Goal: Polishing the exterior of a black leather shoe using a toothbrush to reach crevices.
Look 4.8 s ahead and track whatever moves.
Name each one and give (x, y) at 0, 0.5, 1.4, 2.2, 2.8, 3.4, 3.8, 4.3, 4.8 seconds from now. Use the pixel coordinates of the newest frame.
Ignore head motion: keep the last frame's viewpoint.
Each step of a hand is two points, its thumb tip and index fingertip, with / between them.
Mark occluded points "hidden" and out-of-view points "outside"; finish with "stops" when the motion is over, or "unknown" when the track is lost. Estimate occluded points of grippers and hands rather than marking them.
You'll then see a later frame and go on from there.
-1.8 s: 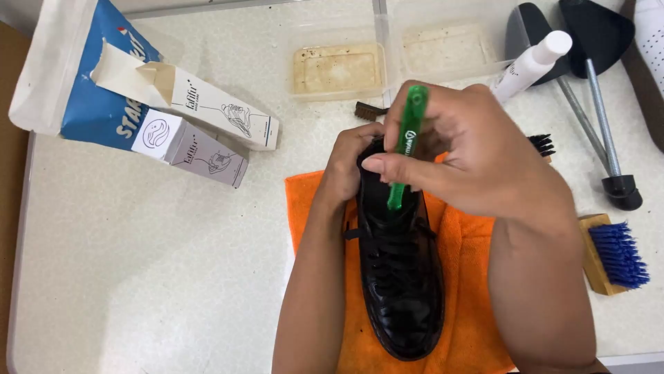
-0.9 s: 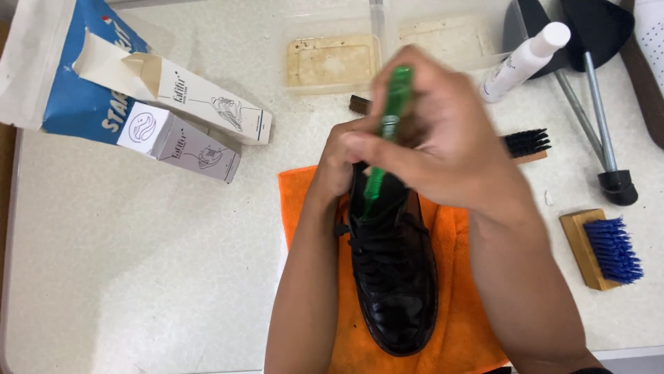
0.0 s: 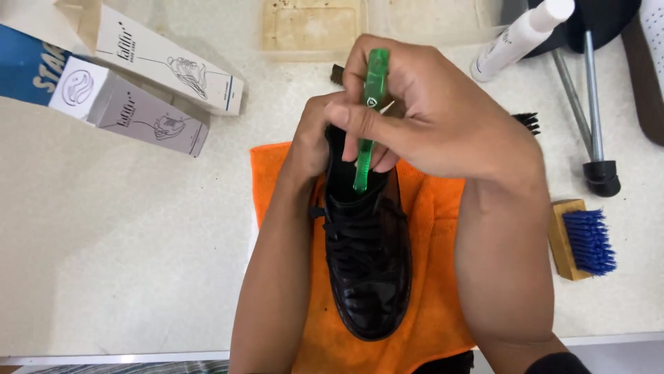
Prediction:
green toothbrush: (367, 133) (389, 120) (368, 130) (422, 125) (408, 102) (375, 130) (435, 87) (434, 81) (414, 84)
left hand: (339, 97)/(345, 137) (341, 109)/(367, 124) (346, 110)/(366, 126) (342, 110)/(369, 122) (341, 110)/(369, 119) (343, 107)/(372, 124) (344, 114)/(377, 122) stops
right hand: (327, 107)/(350, 110) (384, 51)/(382, 72) (359, 100)/(365, 93) (429, 99)/(411, 95) (415, 58)/(406, 73) (361, 117)/(347, 121) (454, 27)/(443, 15) (455, 6)/(432, 12) (410, 38)/(403, 21)

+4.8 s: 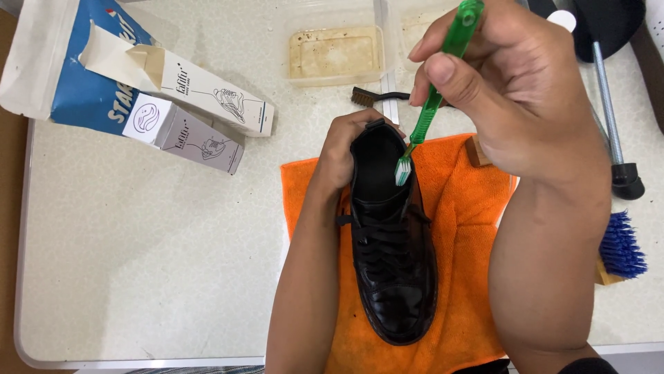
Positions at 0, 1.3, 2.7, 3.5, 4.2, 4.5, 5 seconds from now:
green toothbrush: (433, 101) (430, 100) (412, 132) (412, 158) (389, 130) (391, 99) (391, 93)
right hand: (428, 64)/(421, 51) (427, 66)/(417, 51) (401, 114)/(396, 109) (396, 155)/(382, 146) (363, 109)/(386, 100) (374, 66)/(402, 54) (374, 62)/(399, 56)

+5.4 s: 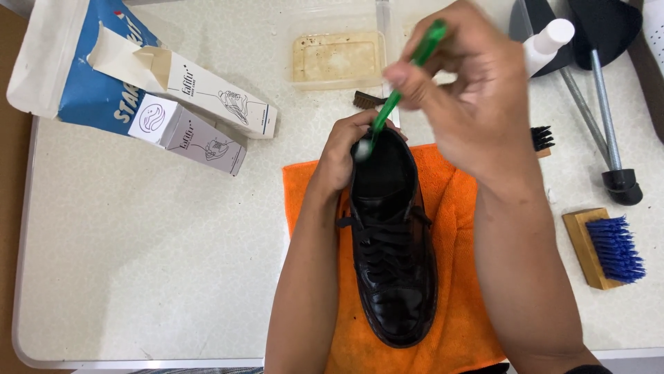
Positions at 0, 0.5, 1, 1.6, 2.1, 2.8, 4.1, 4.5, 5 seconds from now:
green toothbrush: (396, 95) (405, 100) (423, 117) (426, 133) (405, 90) (386, 53) (460, 90) (454, 117) (434, 140)
left hand: (365, 130)/(400, 133) (368, 130)/(393, 137) (368, 132)/(394, 133) (370, 130)/(395, 134) (372, 131)/(393, 132) (367, 131)/(393, 132) (367, 128)/(388, 114) stops
right hand: (385, 65)/(406, 62) (390, 75)/(417, 63) (409, 93)/(440, 73) (408, 112)/(440, 91) unknown

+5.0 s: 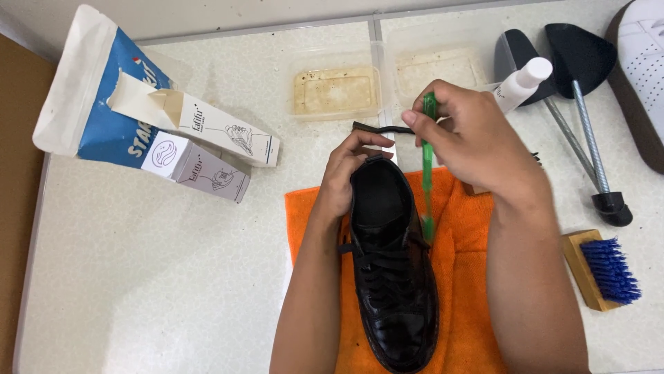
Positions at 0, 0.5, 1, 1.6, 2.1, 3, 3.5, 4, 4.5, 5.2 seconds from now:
green toothbrush: (427, 168) (430, 180) (421, 163) (443, 179) (410, 155) (381, 168) (390, 159) (402, 155) (383, 146) (402, 153)
left hand: (363, 157)/(387, 144) (364, 157)/(386, 146) (363, 158)/(383, 145) (364, 157)/(380, 161) (363, 155)/(390, 157) stops
right hand: (401, 121)/(408, 129) (400, 142)/(394, 142) (410, 142)/(405, 110) (436, 171)/(435, 160) (396, 155)/(382, 149) (361, 178)/(365, 186) (379, 166)/(379, 181) (394, 163)/(386, 175) (372, 152)/(376, 171) (407, 150)/(397, 168)

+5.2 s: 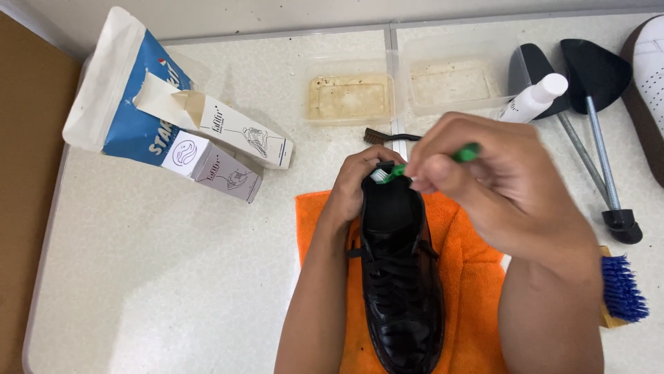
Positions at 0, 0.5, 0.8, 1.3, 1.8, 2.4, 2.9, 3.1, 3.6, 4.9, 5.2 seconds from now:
green toothbrush: (421, 166) (418, 163) (423, 167) (403, 166) (408, 168) (432, 158) (404, 171) (438, 180) (426, 164) (456, 184) (466, 183)
right hand: (428, 164)/(415, 180) (419, 158)/(408, 173) (430, 167)/(414, 176) (405, 159)/(397, 176) (412, 159)/(403, 180) (447, 144)/(430, 163) (385, 173)/(376, 165) (407, 174)/(405, 170) (427, 152)/(421, 169) (465, 165)/(446, 171) (472, 151)/(463, 162)

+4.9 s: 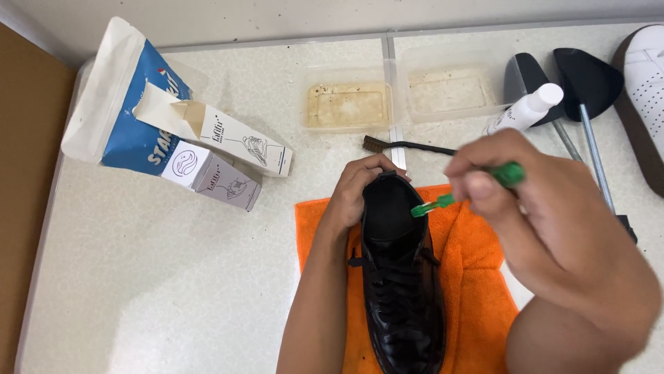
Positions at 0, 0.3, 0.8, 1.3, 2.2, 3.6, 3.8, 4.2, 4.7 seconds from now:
green toothbrush: (462, 194) (471, 193) (453, 200) (428, 159) (418, 189) (393, 171) (395, 172) (400, 173) (405, 169)
right hand: (470, 177)/(450, 181) (476, 162)/(467, 172) (433, 177)/(431, 177) (422, 156)/(424, 153) (404, 188)/(404, 191) (369, 172)/(375, 168) (374, 171)/(380, 168) (381, 171)/(386, 165) (385, 171)/(388, 164)

